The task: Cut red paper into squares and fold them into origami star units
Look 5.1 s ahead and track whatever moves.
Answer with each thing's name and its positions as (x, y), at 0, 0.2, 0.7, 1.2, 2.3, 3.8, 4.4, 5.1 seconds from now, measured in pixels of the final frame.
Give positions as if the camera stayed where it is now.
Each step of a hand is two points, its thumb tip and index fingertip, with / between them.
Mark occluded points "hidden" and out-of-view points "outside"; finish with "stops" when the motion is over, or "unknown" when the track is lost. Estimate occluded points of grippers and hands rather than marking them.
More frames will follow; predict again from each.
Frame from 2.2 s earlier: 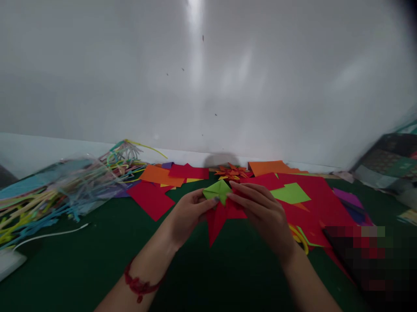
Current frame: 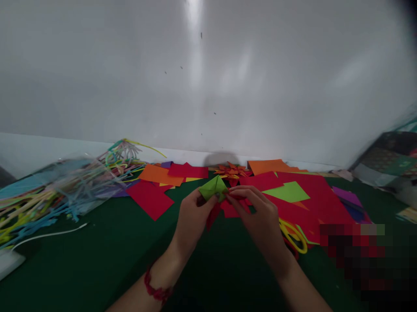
left hand: (219, 194)/(218, 188) (221, 196)/(220, 189) (224, 198)/(223, 195) (221, 199)/(223, 194) (216, 196)/(211, 190) (214, 198)/(210, 192) (213, 193)/(209, 200) (215, 193)/(215, 196)
right hand: (234, 198)/(230, 196) (234, 198)/(230, 194) (235, 197)/(230, 194) (230, 201)/(228, 196) (226, 205)/(221, 206) (223, 207)/(219, 210) (226, 202)/(226, 204) (228, 198)/(229, 200)

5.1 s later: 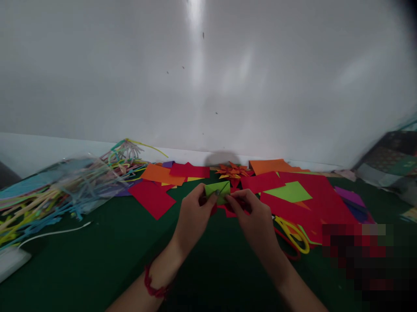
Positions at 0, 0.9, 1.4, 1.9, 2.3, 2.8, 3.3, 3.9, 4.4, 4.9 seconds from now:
green and red folded origami star piece: (220, 197) (218, 196) (221, 196) (218, 196) (218, 194) (217, 194) (218, 195) (230, 188) (219, 186) (225, 192)
left hand: (217, 193)/(217, 196) (217, 191)/(213, 198) (217, 197)/(214, 203) (218, 192)/(218, 196) (216, 191)/(214, 198) (216, 190)/(217, 193) (217, 191)/(219, 193) (220, 192)/(211, 171) (217, 190)/(220, 186) (222, 197)/(225, 192)
right hand: (230, 198)/(231, 200) (227, 200)/(231, 199) (229, 200)/(232, 202) (230, 198)/(232, 202) (229, 200)/(232, 203) (226, 203)/(230, 204) (232, 197)/(233, 199) (245, 193)/(248, 191) (244, 199)/(232, 188) (240, 195)/(231, 196)

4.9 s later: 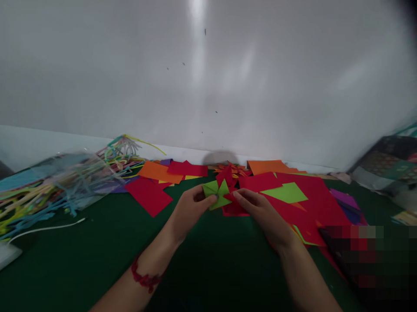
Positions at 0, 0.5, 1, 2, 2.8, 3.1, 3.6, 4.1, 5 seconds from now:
left hand: (219, 196)/(222, 191) (220, 199)/(222, 201) (217, 198)/(219, 197) unknown
right hand: (237, 194)/(229, 195) (232, 200)/(232, 201) (232, 198)/(229, 202) (231, 205)/(231, 199) (233, 196)/(229, 200) (234, 197)/(229, 200) (230, 199)/(230, 202) (229, 203)/(228, 207) (229, 202)/(225, 206)

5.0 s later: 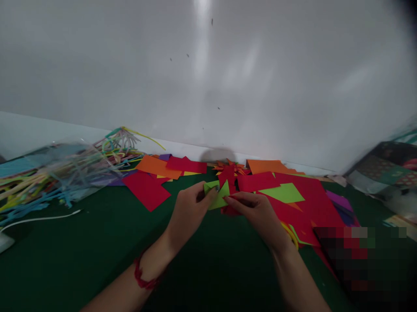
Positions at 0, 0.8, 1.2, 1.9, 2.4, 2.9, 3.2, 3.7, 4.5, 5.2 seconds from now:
green and red folded origami star piece: (223, 192) (223, 189) (222, 187) (216, 186) (216, 185) (224, 185) stops
left hand: (217, 189)/(212, 201) (226, 199)/(224, 191) (222, 198)/(220, 192) (221, 195)/(218, 194) (221, 195)/(218, 193) (220, 192)/(222, 189) (222, 195)/(224, 191) (220, 194)/(222, 189) (219, 194)/(221, 189) (223, 197)/(225, 189)
right hand: (228, 199)/(224, 203) (231, 196)/(226, 200) (234, 193)/(231, 203) (224, 205)/(225, 204) (224, 206)/(225, 199) (234, 193)/(231, 199) (231, 196)/(229, 201) stops

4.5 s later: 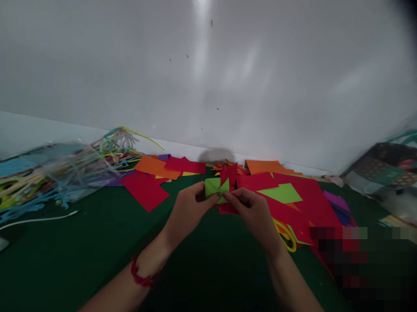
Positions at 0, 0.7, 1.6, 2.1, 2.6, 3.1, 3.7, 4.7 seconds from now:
green and red folded origami star piece: (223, 188) (223, 189) (221, 187) (222, 189) (220, 191) (219, 192) (220, 192) (229, 201)
left hand: (218, 195)/(220, 190) (222, 198)/(224, 190) (221, 195)/(220, 192) (225, 201)/(224, 195) (226, 201)/(225, 199) (223, 196)/(223, 198) (227, 202)/(227, 202) (221, 194)/(219, 194)
right hand: (228, 195)/(226, 200) (228, 197)/(226, 203) (228, 195)/(226, 202) (231, 195)/(228, 205) (228, 196)/(228, 207) (230, 196)/(231, 211) (230, 197)/(230, 207) (249, 187)/(243, 172)

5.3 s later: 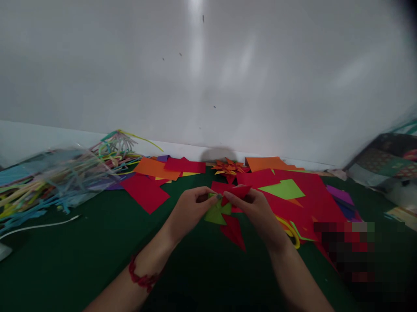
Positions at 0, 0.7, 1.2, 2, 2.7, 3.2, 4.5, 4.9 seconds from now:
left hand: (222, 195)/(222, 201) (219, 194)/(219, 204) (218, 194)/(217, 203) (219, 195)/(220, 198) (218, 194)/(221, 198) (218, 193)/(220, 197) (220, 198)/(215, 209) (222, 196)/(221, 198)
right hand: (228, 193)/(225, 195) (227, 195)/(225, 198) (231, 191)/(226, 195) (230, 191)/(225, 190) (226, 193)/(222, 194) (223, 209)/(224, 212) (228, 214)/(231, 218) (227, 215)/(227, 218)

